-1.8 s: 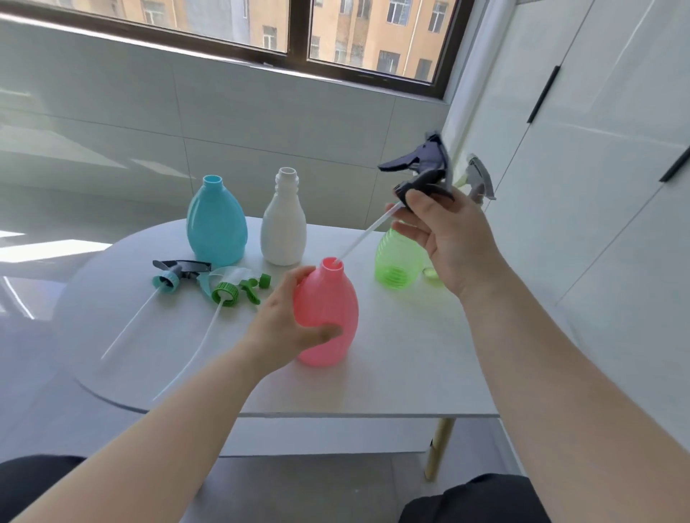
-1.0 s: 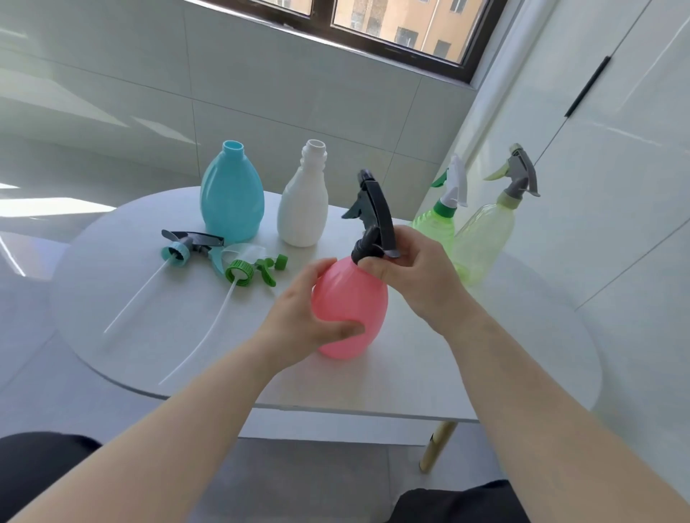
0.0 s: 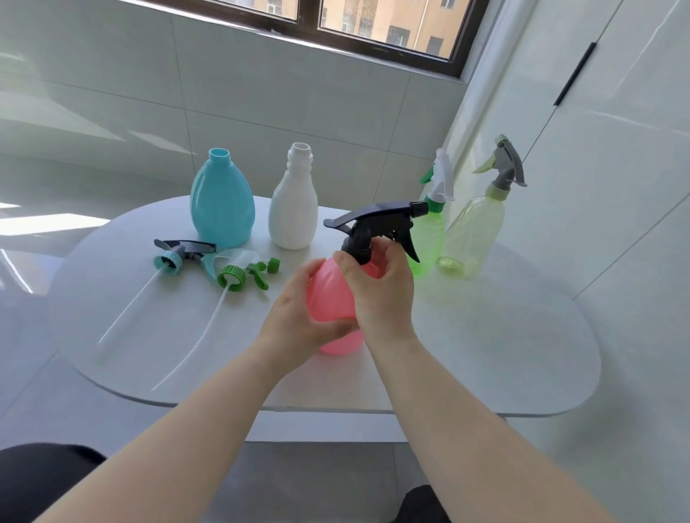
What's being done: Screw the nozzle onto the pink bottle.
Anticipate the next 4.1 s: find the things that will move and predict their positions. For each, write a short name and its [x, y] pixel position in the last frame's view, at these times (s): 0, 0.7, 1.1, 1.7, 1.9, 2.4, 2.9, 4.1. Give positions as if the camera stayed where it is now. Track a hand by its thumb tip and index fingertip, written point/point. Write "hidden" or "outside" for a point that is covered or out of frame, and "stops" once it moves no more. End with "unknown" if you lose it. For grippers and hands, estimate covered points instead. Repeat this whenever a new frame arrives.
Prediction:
pink bottle: [336, 302] [336, 303] [341, 306] [339, 305] [341, 304] [347, 309] [352, 308] [355, 230]
black spray nozzle: [374, 225] [371, 235] [351, 237] [367, 222] [370, 221] [369, 224] [374, 223] [373, 161]
left hand: [358, 321]/[327, 255] [351, 323]/[330, 257] [353, 325]/[335, 257] [352, 322]/[332, 256] [355, 324]/[332, 256] [347, 350]/[343, 267] [362, 341]/[337, 267] [204, 297]/[214, 270]
right hand: [330, 250]/[356, 240] [341, 258]/[359, 246] [357, 259]/[350, 230] [326, 253]/[350, 239] [340, 254]/[344, 239] [353, 267]/[343, 245] [350, 261]/[354, 241] [356, 187]/[360, 180]

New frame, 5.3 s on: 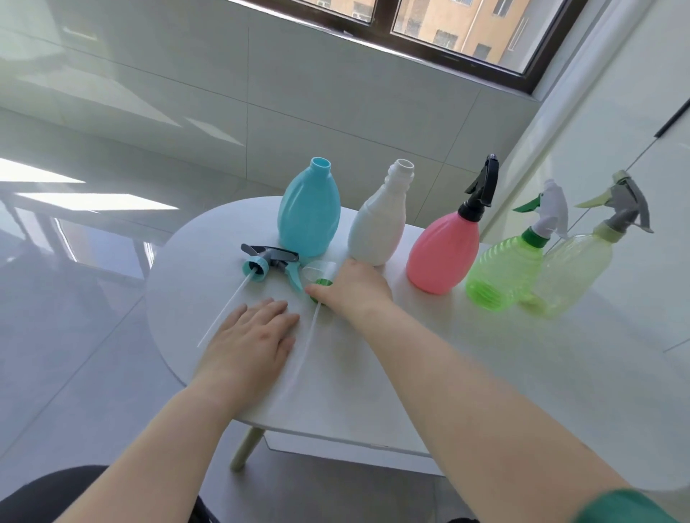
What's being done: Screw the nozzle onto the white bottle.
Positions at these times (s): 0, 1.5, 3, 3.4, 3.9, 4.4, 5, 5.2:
white bottle: [379, 220] [379, 220] [401, 321] stops
white and green spray nozzle: [320, 276] [562, 301] [679, 281] outside [591, 151] [462, 217] [454, 223] [455, 221]
left hand: [294, 320]/[302, 294] [392, 251]/[375, 206] [417, 343]/[404, 287] [421, 342]/[403, 284] [416, 341]/[400, 284] [414, 341]/[399, 284] [417, 340]/[404, 290] [415, 340]/[404, 283]
right hand: [305, 284]/[336, 284] [539, 309]/[543, 301] [655, 280]/[662, 270] outside [528, 203]/[537, 169] [438, 272]/[422, 227] [405, 266]/[445, 248] [410, 277]/[414, 248]

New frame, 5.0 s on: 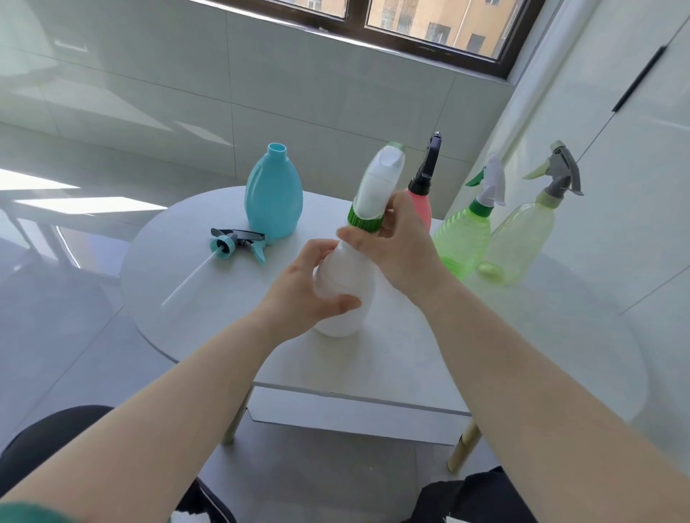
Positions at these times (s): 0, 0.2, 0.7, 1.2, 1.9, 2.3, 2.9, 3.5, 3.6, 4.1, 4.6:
white bottle: [345, 285] [346, 285] [345, 285] [345, 284] [345, 284] [347, 281] [351, 288] [352, 292] [354, 291] [360, 287] [365, 283]
white and green spray nozzle: [377, 188] [378, 186] [380, 189] [380, 187] [381, 188] [380, 186] [388, 192] [391, 192] [391, 192] [397, 186] [399, 189]
left hand: [358, 298]/[342, 252] [357, 298]/[342, 247] [356, 299]/[342, 249] [357, 299]/[342, 247] [358, 297]/[343, 246] [366, 297]/[342, 243] [363, 326]/[343, 241] [351, 329]/[354, 259] [357, 329]/[355, 262] [362, 336]/[342, 252] [378, 321]/[361, 262]
right hand: [336, 228]/[368, 209] [336, 235]/[344, 212] [335, 225]/[368, 209] [350, 225]/[378, 207] [355, 221]/[382, 210] [351, 223]/[364, 208] [362, 239]/[374, 215] [363, 240]/[380, 223] [361, 237]/[381, 221] [360, 227]/[364, 212] [360, 224]/[368, 217]

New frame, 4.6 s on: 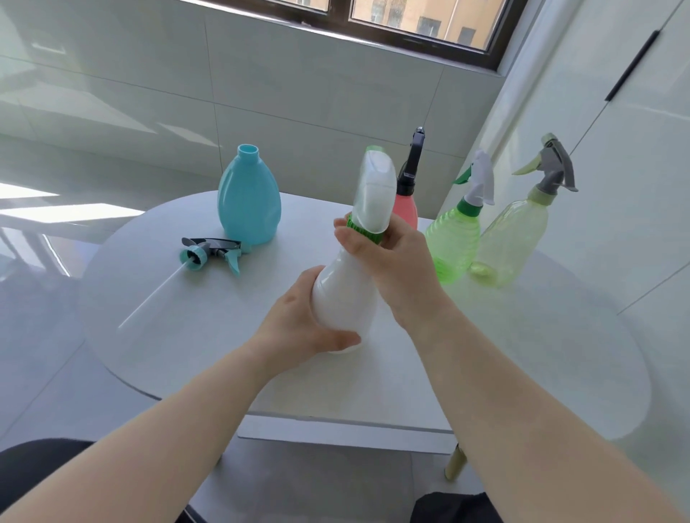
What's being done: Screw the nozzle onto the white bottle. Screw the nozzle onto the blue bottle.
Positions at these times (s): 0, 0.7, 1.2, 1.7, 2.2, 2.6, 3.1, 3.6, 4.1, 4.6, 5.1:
white bottle: [345, 294] [343, 291] [335, 254] [315, 223] [316, 220] [312, 215] stops
white and green spray nozzle: [373, 193] [373, 191] [383, 148] [336, 132] [341, 131] stops
blue bottle: [249, 198] [249, 198] [249, 198] [249, 198] [249, 198] [249, 198] [249, 198] [249, 198] [249, 198] [250, 198] [245, 218]
grey and teal spray nozzle: [210, 251] [210, 251] [210, 251] [210, 251] [210, 251] [210, 251] [194, 250] [221, 264] [262, 214] [307, 178] [341, 181]
left hand: [358, 336]/[339, 272] [361, 331]/[334, 270] [289, 324]/[275, 275] [277, 331]/[269, 288] [278, 328]/[269, 286] [187, 278]/[199, 261] [132, 290]/[135, 265] [133, 291]/[136, 265] [146, 287]/[149, 269] [265, 211]/[212, 160] [264, 233]/[225, 182]
right hand: [333, 233]/[341, 224] [328, 222]/[339, 227] [331, 194]/[346, 195] [302, 167]/[322, 159] [304, 161]/[337, 157] [317, 178]/[348, 166] [176, 251]/[181, 246] [204, 280]/[228, 262] [248, 232]/[250, 218] [311, 201]/[311, 185] [342, 206]/[331, 193]

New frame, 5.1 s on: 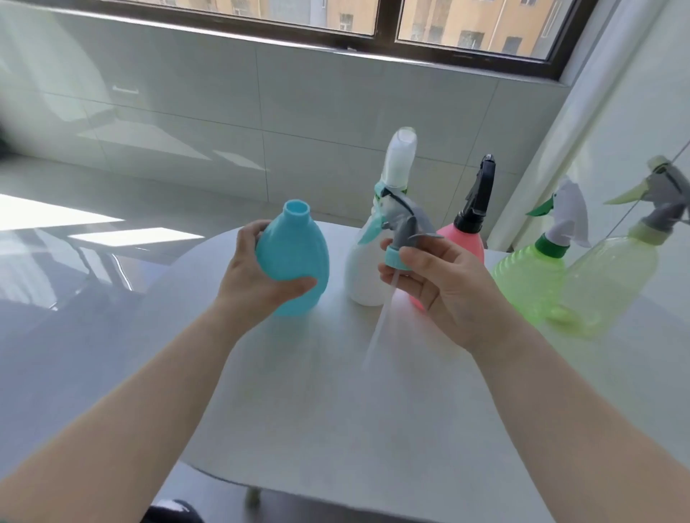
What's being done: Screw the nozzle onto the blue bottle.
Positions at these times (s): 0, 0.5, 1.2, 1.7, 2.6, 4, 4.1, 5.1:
blue bottle: [292, 259] [257, 372] [269, 373] [272, 370] [288, 354] [279, 359] stops
grey and teal spray nozzle: [400, 222] [428, 192] [346, 145] [277, 247] [306, 262] [270, 254] [279, 251] [285, 253]
left hand: [312, 276]/[272, 224] [290, 408]/[237, 333] [294, 413]/[245, 330] [294, 413]/[246, 323] [306, 389]/[263, 301] [284, 402]/[265, 316] [285, 404]/[265, 315] [294, 413]/[260, 324]
right hand: [405, 256]/[390, 239] [429, 218]/[418, 207] [326, 199]/[325, 172] [270, 317]/[255, 277] [284, 307]/[269, 288] [278, 312]/[261, 290] [273, 314]/[271, 294] [261, 322]/[252, 295]

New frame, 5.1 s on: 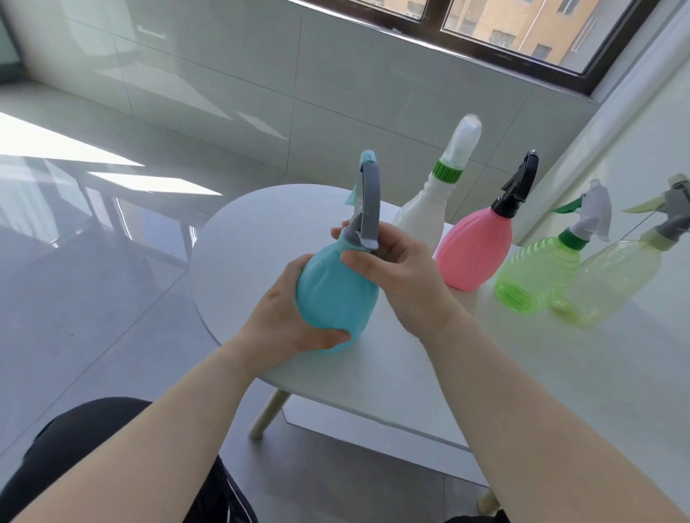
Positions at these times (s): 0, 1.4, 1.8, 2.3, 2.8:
blue bottle: [336, 295] [336, 299] [342, 284] [332, 219] [334, 212]
grey and teal spray nozzle: [365, 203] [367, 201] [386, 189] [360, 139] [363, 134]
left hand: [349, 338]/[328, 262] [354, 331]/[320, 264] [338, 324]/[300, 243] [305, 299]/[295, 268] [306, 297]/[294, 266]
right hand: [338, 257]/[340, 231] [324, 227]/[338, 246] [343, 241]/[351, 222] [327, 170]/[340, 164] [329, 166]/[344, 162]

